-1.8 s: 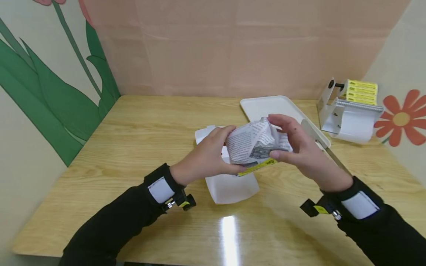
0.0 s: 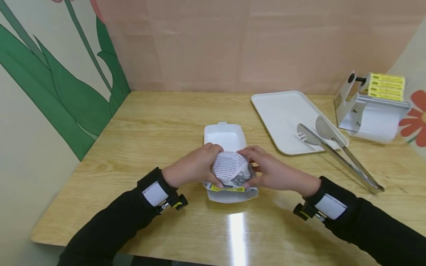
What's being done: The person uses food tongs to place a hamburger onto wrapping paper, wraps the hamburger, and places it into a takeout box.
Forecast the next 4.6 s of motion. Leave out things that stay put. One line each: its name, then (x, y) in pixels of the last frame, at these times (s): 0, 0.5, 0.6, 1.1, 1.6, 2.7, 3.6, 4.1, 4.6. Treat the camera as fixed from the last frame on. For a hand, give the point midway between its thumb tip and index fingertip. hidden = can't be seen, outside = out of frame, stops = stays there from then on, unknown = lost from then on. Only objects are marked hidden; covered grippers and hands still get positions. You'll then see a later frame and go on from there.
white and yellow takeout box: (226, 146) (226, 146) (226, 146) (226, 146) (225, 150) (238, 153) stops
paper-wrapped hamburger: (231, 170) (231, 174) (230, 174) (230, 176) (227, 175) (236, 178) (239, 175) (240, 176) (245, 162)
left hand: (235, 171) (235, 172) (232, 170) (233, 168) (218, 151) (224, 185) (232, 182) (233, 183) (237, 161)
right hand: (252, 169) (250, 173) (251, 174) (244, 176) (243, 174) (264, 178) (264, 176) (265, 175) (269, 153)

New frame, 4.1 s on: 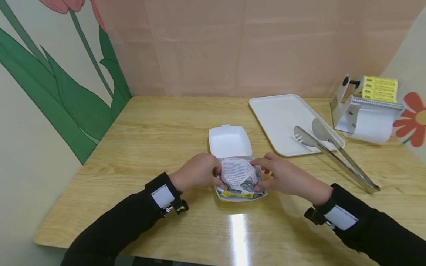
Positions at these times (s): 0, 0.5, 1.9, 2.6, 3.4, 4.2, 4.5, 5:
white and yellow takeout box: (232, 154) (232, 154) (232, 154) (232, 154) (232, 154) (232, 154) (232, 154) (244, 152)
paper-wrapped hamburger: (238, 177) (243, 164) (238, 175) (239, 178) (242, 180) (241, 172) stops
left hand: (232, 185) (235, 163) (234, 167) (227, 172) (232, 176) (230, 167) (227, 156) (231, 162)
right hand: (263, 176) (266, 155) (263, 169) (271, 170) (271, 176) (269, 166) (273, 157) (268, 161)

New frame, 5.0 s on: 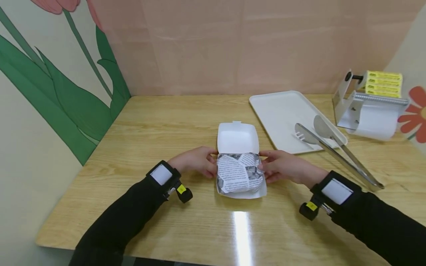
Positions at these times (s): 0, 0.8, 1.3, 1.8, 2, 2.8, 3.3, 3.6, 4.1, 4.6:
white and yellow takeout box: (240, 152) (243, 157) (241, 159) (241, 154) (242, 156) (238, 147) (239, 150) (241, 147) (241, 161) (239, 157)
paper-wrapped hamburger: (240, 174) (240, 170) (239, 167) (240, 166) (241, 165) (240, 166) (241, 168) (240, 167) (242, 174) (238, 167)
left hand: (230, 162) (231, 159) (227, 153) (231, 158) (232, 156) (233, 150) (236, 155) (233, 148) (231, 146) (229, 144)
right hand: (269, 160) (269, 154) (272, 155) (269, 154) (269, 155) (267, 155) (267, 157) (270, 153) (271, 150) (278, 149)

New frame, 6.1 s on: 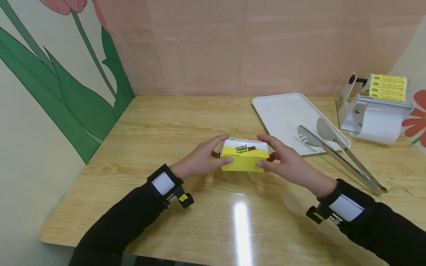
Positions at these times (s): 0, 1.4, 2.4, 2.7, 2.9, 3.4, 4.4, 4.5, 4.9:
left hand: (243, 148) (244, 139) (245, 142) (244, 143) (244, 143) (245, 144) (249, 153) stops
right hand: (267, 151) (270, 141) (270, 142) (272, 143) (272, 146) (272, 151) (256, 146) stops

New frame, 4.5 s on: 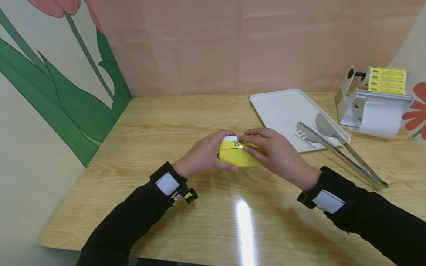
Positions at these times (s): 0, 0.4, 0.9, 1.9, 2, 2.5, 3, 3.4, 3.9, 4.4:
left hand: (248, 152) (249, 152) (248, 150) (249, 149) (249, 149) (246, 139) (244, 141) (245, 139) (253, 149) (253, 147)
right hand: (254, 145) (254, 147) (254, 146) (254, 148) (253, 150) (257, 154) stops

